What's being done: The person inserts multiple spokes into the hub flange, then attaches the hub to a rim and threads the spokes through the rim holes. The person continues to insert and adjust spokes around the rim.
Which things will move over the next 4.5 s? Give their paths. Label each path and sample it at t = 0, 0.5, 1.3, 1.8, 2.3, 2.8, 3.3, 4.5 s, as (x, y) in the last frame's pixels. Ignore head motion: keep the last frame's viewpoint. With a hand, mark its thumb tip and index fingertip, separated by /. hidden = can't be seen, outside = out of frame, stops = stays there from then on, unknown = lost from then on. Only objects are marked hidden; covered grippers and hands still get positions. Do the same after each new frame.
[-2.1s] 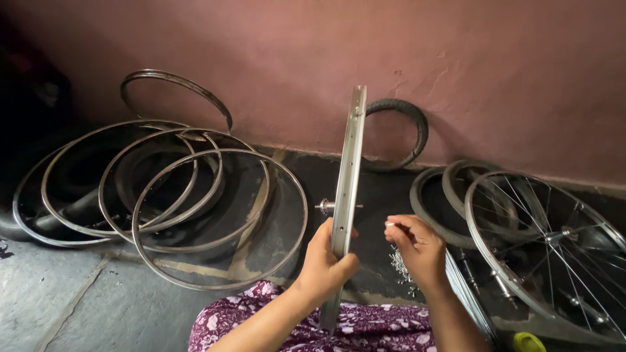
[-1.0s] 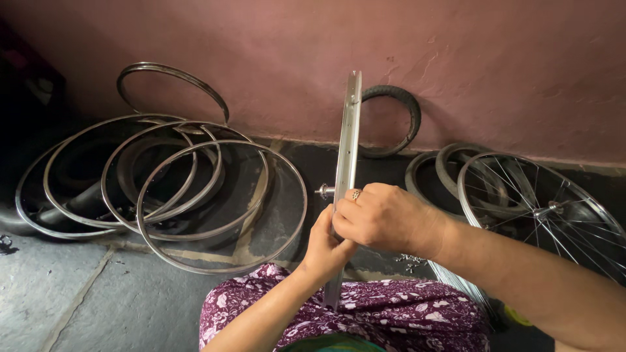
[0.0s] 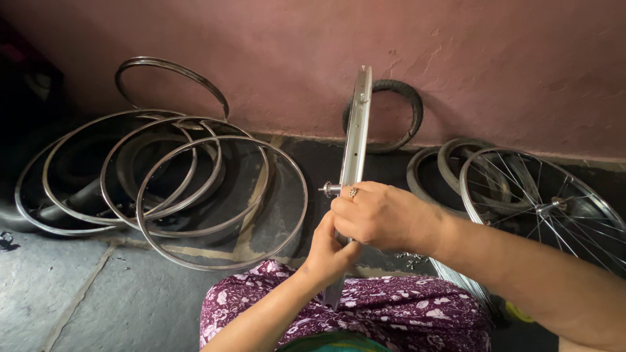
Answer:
silver bicycle rim with spoke holes: (351, 176) (349, 176) (342, 177) (343, 176) (349, 161) (354, 160) (367, 170) (355, 171)
chrome wheel hub with axle: (335, 189) (332, 187) (328, 188) (327, 188) (360, 170) (354, 165) (349, 186) (362, 191)
thin steel spoke: hidden hidden hidden hidden (357, 243) (359, 197) hidden hidden
small silver spoke nipple: hidden hidden (337, 218) (336, 221) (351, 146) (366, 104) (383, 96) (366, 93)
left hand: (358, 240)/(354, 221) (359, 238)/(353, 214) (348, 242)/(347, 221) (347, 243)/(346, 217) (358, 174)/(351, 148) (350, 227)/(347, 220) (363, 241)/(360, 209) (355, 241)/(349, 202)
right hand: (350, 225)/(350, 222) (348, 223)/(351, 220) (367, 194)/(368, 184) (346, 190)/(346, 193) (353, 199)/(355, 204) (357, 217)/(354, 220) (364, 213)/(357, 202) (361, 199)/(354, 202)

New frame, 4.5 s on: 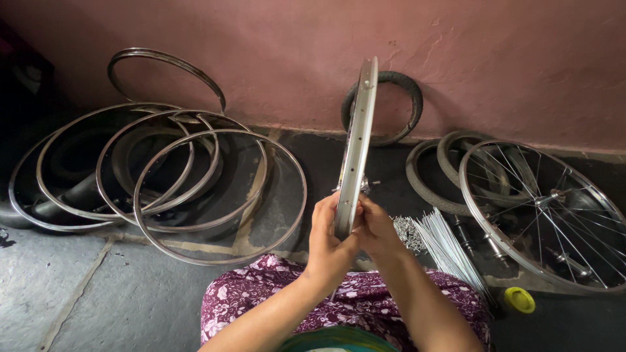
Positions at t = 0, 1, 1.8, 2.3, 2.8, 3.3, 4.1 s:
silver bicycle rim with spoke holes: (355, 164) (345, 166) (343, 162) stops
chrome wheel hub with axle: (362, 185) (329, 180) (329, 172) (333, 176) stops
small silver spoke nipple: (367, 84) (351, 82) stops
left hand: (355, 236)/(349, 196) (352, 232)/(350, 206) (348, 230)/(349, 204) (354, 222)/(354, 191) stops
right hand: (360, 194)/(354, 196) (405, 240)/(409, 229) (405, 230)/(411, 228) (388, 188)/(384, 179) (352, 204)/(342, 193) (350, 199)/(339, 194) (348, 195)/(342, 191)

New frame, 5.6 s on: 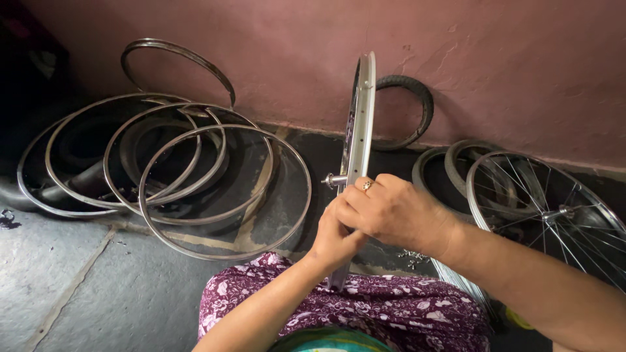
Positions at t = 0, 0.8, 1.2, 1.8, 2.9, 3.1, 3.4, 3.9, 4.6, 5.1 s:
chrome wheel hub with axle: (337, 180) (338, 180) (339, 181) (338, 182) (353, 161) (367, 174) (343, 175) (344, 179) (340, 181) (338, 182)
thin steel spoke: hidden hidden hidden hidden (360, 193) (365, 217) hidden hidden hidden (359, 266)
small silver spoke nipple: hidden hidden (349, 206) (348, 215) (361, 98) (370, 75) (373, 80) (374, 85) stops
left hand: (367, 227)/(362, 205) (366, 227)/(362, 209) (364, 231)/(361, 209) (356, 239)/(357, 214) (357, 225)/(353, 206) (361, 210)/(360, 188) (371, 218)/(363, 198) (362, 224)/(352, 202) (361, 224)/(352, 198) (364, 226)/(358, 192)
right hand: (358, 210)/(356, 208) (352, 207)/(357, 206) (354, 204)/(367, 204) (354, 188)/(357, 191) (361, 226)/(356, 231) (369, 226)/(367, 234) (374, 205)/(365, 206) (357, 192)/(345, 194) (356, 193)/(338, 193) (350, 211)/(340, 198)

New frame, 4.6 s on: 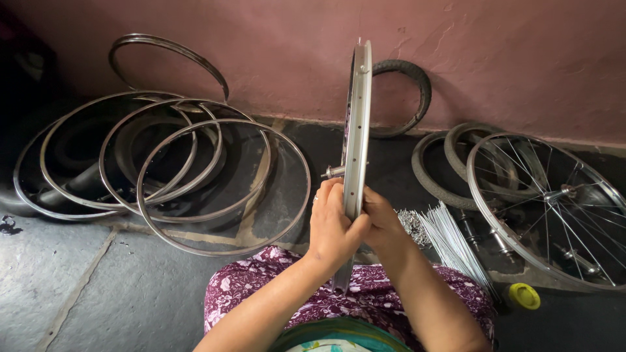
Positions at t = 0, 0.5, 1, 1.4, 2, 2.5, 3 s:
left hand: (361, 214)/(350, 188) (364, 216)/(356, 182) (363, 218)/(360, 204) (360, 221)/(359, 202) (361, 215)/(359, 199) (367, 210)/(364, 182) (368, 208)/(364, 183)
right hand: (354, 183)/(337, 183) (349, 201)/(338, 189) (399, 228)/(406, 220) (412, 227)/(416, 227) (414, 213)/(416, 209) (369, 197)/(365, 187) (356, 199)/(352, 193)

